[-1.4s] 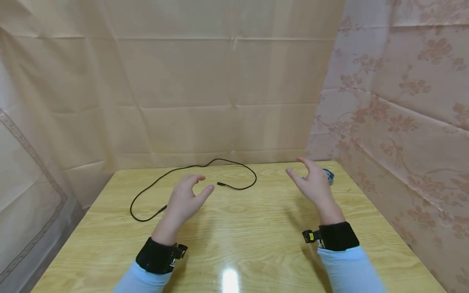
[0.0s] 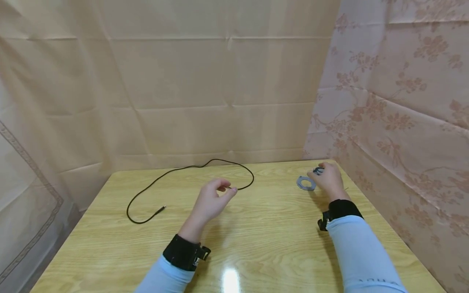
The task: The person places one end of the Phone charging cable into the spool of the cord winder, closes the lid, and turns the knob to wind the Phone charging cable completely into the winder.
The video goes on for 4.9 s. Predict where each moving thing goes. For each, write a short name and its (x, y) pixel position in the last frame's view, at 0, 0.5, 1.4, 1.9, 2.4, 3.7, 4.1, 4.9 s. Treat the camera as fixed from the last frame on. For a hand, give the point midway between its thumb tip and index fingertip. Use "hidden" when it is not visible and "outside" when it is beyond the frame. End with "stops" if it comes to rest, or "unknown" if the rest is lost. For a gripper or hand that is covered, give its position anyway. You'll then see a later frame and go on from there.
gray hexagonal cord winder with hinged lid: (318, 172) (318, 175) (310, 186) (311, 184) (310, 184) (297, 185) (286, 184) (260, 195)
left hand: (235, 187) (236, 189) (235, 191) (236, 191) (242, 199) (246, 199) (235, 196) (220, 204)
right hand: (315, 168) (314, 178) (307, 182) (310, 180) (308, 182) (296, 182) (283, 183) (258, 196)

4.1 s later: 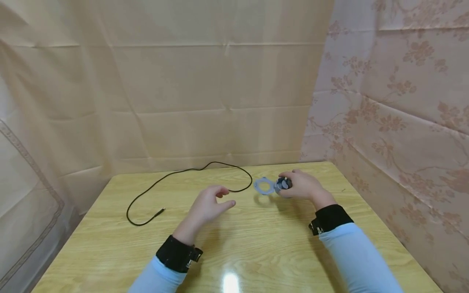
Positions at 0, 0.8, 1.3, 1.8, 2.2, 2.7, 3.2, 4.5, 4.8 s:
gray hexagonal cord winder with hinged lid: (283, 185) (258, 196) (240, 207) (233, 224) (232, 225) (236, 223) (236, 223) (229, 226) (229, 226)
left hand: (234, 198) (218, 205) (208, 215) (198, 221) (198, 223) (201, 221) (210, 219) (206, 222) (205, 221)
right hand: (280, 184) (256, 197) (238, 209) (231, 220) (230, 223) (236, 210) (240, 209) (235, 228) (234, 225)

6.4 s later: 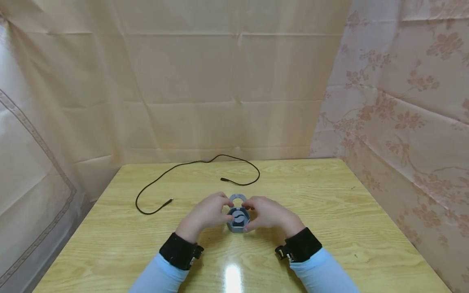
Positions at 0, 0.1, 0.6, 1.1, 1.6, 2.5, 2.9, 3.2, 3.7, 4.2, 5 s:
left hand: (235, 214) (235, 215) (237, 217) (237, 217) (234, 207) (203, 187) (176, 196) (170, 202) (172, 214) (170, 199) (182, 175)
right hand: (243, 217) (243, 217) (242, 219) (242, 219) (244, 213) (251, 196) (251, 196) (251, 197) (252, 198) (251, 198) (246, 186)

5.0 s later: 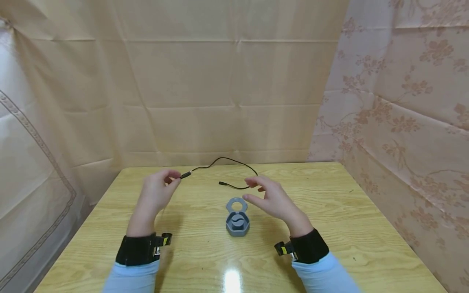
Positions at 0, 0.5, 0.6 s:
left hand: (181, 178) (214, 189) (220, 192)
right hand: (245, 189) (233, 184) (230, 187)

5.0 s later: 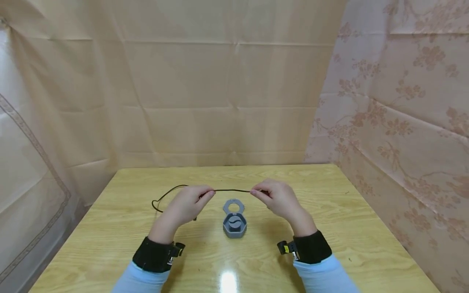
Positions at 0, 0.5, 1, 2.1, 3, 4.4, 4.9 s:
black phone charging cable: (216, 190) (214, 196) (215, 208) (215, 218) (215, 219) (223, 223) (224, 223)
left hand: (215, 196) (213, 197) (212, 208) (211, 219) (212, 219) (219, 225) (220, 227)
right hand: (252, 193) (255, 195) (257, 208) (253, 222) (250, 227) stops

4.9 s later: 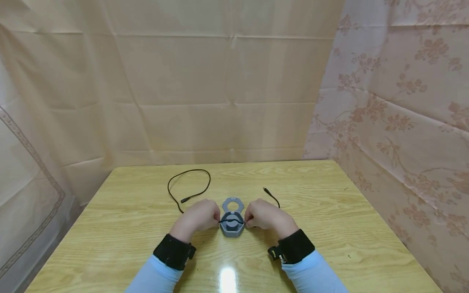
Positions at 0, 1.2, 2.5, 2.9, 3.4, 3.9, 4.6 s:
black phone charging cable: (222, 221) (222, 222) (176, 192) stops

